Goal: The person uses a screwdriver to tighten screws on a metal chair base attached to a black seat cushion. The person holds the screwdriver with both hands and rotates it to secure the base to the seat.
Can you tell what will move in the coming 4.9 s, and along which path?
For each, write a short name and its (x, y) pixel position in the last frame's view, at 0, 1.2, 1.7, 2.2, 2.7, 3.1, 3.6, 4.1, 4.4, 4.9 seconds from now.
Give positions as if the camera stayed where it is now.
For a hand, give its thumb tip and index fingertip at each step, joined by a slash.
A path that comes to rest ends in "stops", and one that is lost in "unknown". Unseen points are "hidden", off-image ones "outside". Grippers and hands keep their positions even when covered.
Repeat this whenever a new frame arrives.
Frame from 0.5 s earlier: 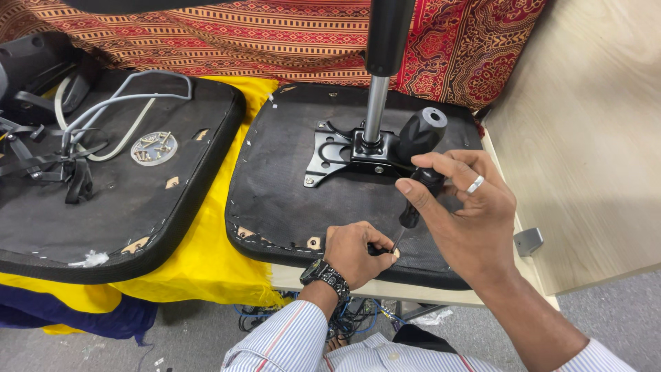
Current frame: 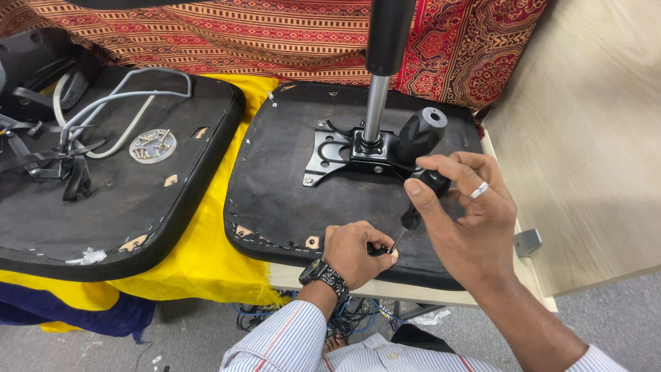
right hand: (413, 186)/(424, 160) (403, 191)/(416, 162) (410, 194)/(425, 170) (412, 193)/(423, 171) (411, 188)/(422, 170) (426, 178)/(430, 150) (412, 182)/(423, 153) (410, 182)/(419, 153) (401, 184)/(412, 156) (408, 184)/(417, 161)

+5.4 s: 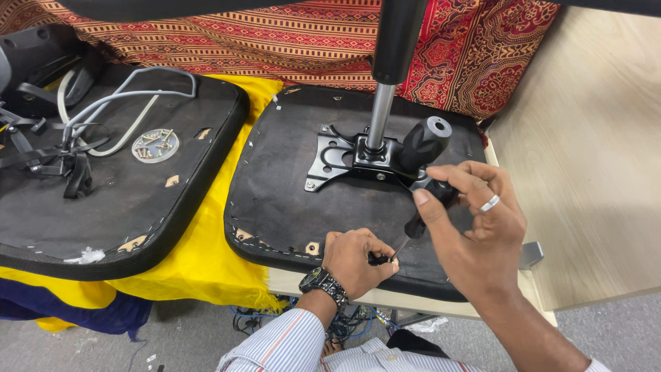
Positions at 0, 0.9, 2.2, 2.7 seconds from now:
right hand: (422, 195)/(433, 168) (437, 214)/(439, 182) (427, 198)/(441, 167) (420, 197)/(431, 166)

